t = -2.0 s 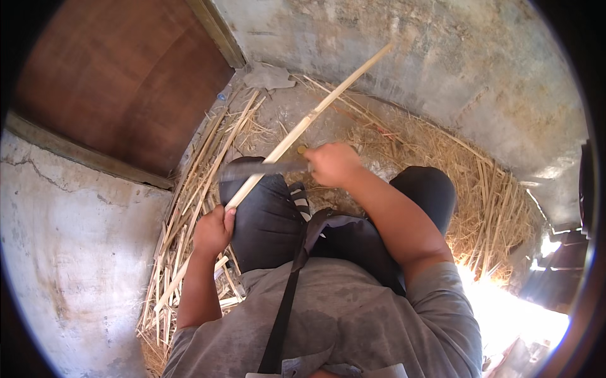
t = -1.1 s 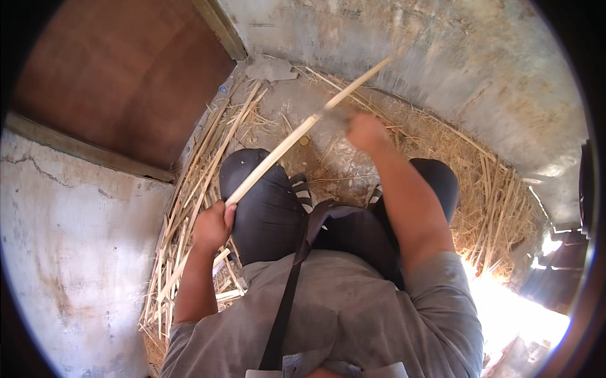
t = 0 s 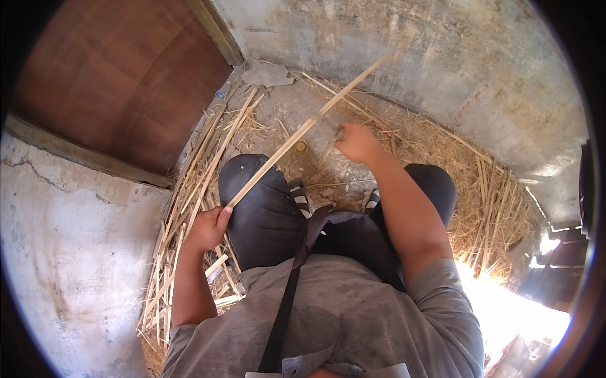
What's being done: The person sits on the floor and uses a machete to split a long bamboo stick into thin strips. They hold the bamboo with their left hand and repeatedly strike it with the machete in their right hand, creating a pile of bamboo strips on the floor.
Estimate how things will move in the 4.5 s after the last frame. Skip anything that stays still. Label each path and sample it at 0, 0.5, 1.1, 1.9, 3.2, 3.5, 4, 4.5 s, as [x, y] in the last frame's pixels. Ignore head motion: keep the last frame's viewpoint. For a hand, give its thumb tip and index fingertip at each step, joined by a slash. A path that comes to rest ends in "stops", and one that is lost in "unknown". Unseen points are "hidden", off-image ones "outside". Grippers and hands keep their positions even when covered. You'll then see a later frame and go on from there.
machete with wooden handle: [325, 117] [328, 127] [301, 140] [337, 107] [293, 152] [309, 114] [317, 115] [310, 106]
right hand: [340, 143]/[341, 131] [339, 148]/[341, 132] [324, 164]/[323, 146] [339, 139]/[347, 131] [324, 159]/[322, 145] [334, 145]/[334, 130] [331, 149]/[333, 135] [333, 133]/[344, 124]

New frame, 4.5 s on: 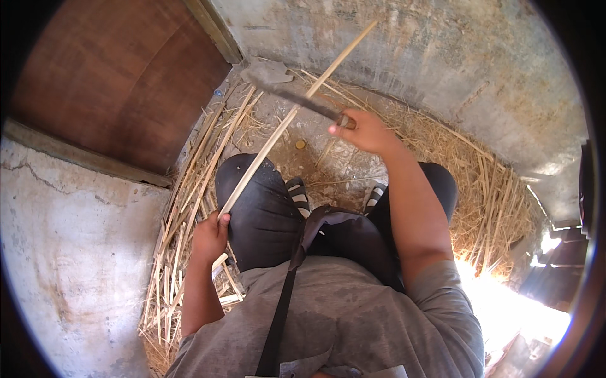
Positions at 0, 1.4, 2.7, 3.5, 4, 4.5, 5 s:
machete with wooden handle: [309, 104] [315, 104] [311, 105] [312, 105] [347, 75] [311, 110] [310, 96]
right hand: [331, 131]/[343, 121] [333, 143]/[338, 139] [330, 148]/[337, 143] [327, 145]/[334, 144] [343, 117]/[351, 115] [330, 151]/[340, 147] [326, 140]/[334, 136]

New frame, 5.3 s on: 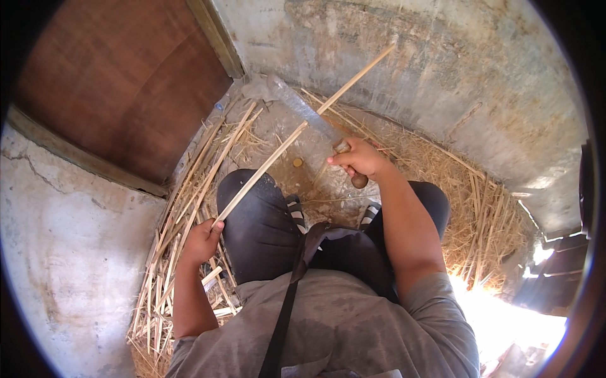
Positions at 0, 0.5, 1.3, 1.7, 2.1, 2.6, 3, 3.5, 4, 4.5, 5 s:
long bamboo strip: [266, 165] [260, 168] [257, 169] [262, 169] [257, 174] [262, 171] [255, 173] [255, 170] [261, 166] stops
machete with wooden handle: [317, 122] [373, 88] [306, 129] [354, 102] [308, 140] [350, 100] [306, 136] [306, 132] [309, 121] [318, 120] [358, 95]
left hand: [223, 224]/[218, 234] [220, 227]/[214, 238] [217, 226]/[210, 236] [220, 228]/[213, 238] [213, 230]/[207, 237] [220, 229]/[212, 239] [218, 228]/[210, 237] [218, 227]/[210, 235] [224, 226]/[217, 234] [203, 246]/[193, 247] [203, 245]/[198, 256]
right hand: [330, 161]/[337, 157] [359, 126]/[366, 125] [322, 170]/[329, 166] [346, 141]/[353, 142] [324, 178]/[331, 173] [343, 138]/[348, 138] [320, 176]/[323, 172] [321, 173]/[325, 168] [338, 156]/[340, 144] [340, 157]/[339, 148] [350, 136]/[356, 133]

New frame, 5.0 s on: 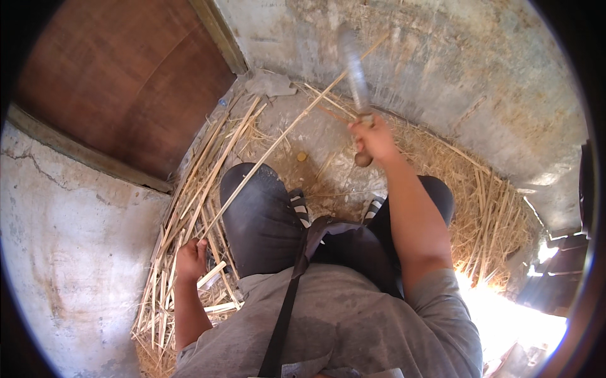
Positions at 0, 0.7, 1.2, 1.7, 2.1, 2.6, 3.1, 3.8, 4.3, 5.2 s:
long bamboo strip: [263, 159] [264, 157] [252, 158] [262, 163] [259, 162] [255, 160] [211, 57] [405, 32] [357, 41] [263, 76]
machete with wooden handle: [358, 87] [317, 116] [368, 78] [311, 128] [310, 122] [351, 82] [367, 76] [431, 70] [406, 70] [354, 68]
left hand: [205, 239]/[200, 250] [204, 242]/[200, 251] [204, 247]/[203, 256] [200, 248]/[195, 258] [201, 246]/[195, 255] [204, 241]/[201, 253] [194, 148]/[201, 155] [334, 113]/[328, 112] [349, 143]/[346, 138] [327, 192]/[320, 186]
right hand: [350, 128]/[356, 126] [335, 153]/[336, 147] [361, 120]/[370, 118] [328, 167]/[335, 162] [328, 160]/[329, 153] [349, 129]/[354, 124] [345, 115]/[354, 115] [388, 92]/[393, 95] [368, 107]/[375, 112] [347, 118]/[352, 110]

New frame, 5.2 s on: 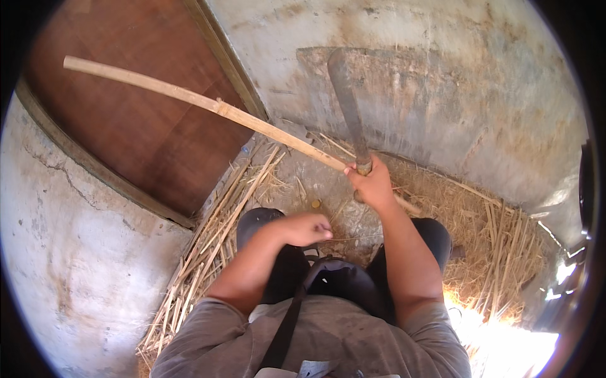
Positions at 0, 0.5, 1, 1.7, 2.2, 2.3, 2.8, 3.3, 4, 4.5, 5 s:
long bamboo strip: [275, 133] [277, 171] [313, 186] [304, 202] [236, 194] [243, 197] [253, 199] [261, 201] [273, 178] [250, 192] [256, 206]
machete with wooden handle: [353, 123] [340, 129] [370, 155] [282, 202] [274, 220] [270, 229] [257, 242] [259, 257] [257, 219] [242, 236] [254, 263]
left hand: [330, 236]/[326, 231] [132, 192]/[119, 156] [206, 265]/[201, 270] [234, 285]/[232, 296] [226, 275]/[236, 283] [232, 278]/[239, 284] [244, 282]/[245, 291] [243, 289]/[246, 297] [244, 268]/[247, 276] [236, 295]/[245, 308] [238, 303]/[247, 319]
right hand: [347, 169]/[353, 162] [354, 168]/[362, 155] [365, 158]/[371, 149] [322, 205]/[326, 195] [316, 221]/[315, 207] [312, 228]/[308, 214] [296, 231]/[290, 220] [295, 242]/[288, 231] [308, 202]/[301, 198] [284, 220]/[278, 213] [291, 240]/[284, 235]

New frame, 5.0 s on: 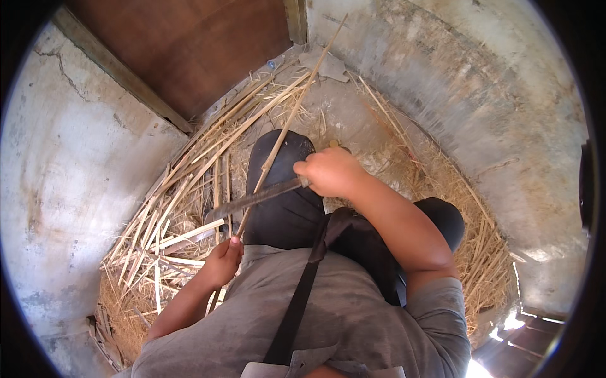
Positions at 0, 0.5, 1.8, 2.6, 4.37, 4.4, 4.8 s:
long bamboo strip: [287, 128] [280, 130] [261, 127] [251, 123] [232, 118] [232, 119] [240, 119]
machete with wooden handle: [267, 194] [263, 165] [246, 163] [252, 150] [217, 148] [218, 150] [222, 152]
left hand: [236, 238]/[240, 258] [240, 232]/[240, 247] [235, 229]/[239, 239] [230, 227]/[238, 239] [218, 221]/[221, 228] [219, 221]/[222, 229] [217, 224]/[229, 234]
right hand: [317, 179]/[310, 171] [311, 158]/[304, 153] [293, 148]/[289, 144] [298, 137]/[293, 133] [267, 130]/[263, 125] [267, 131]/[262, 125] [264, 153]/[268, 141]

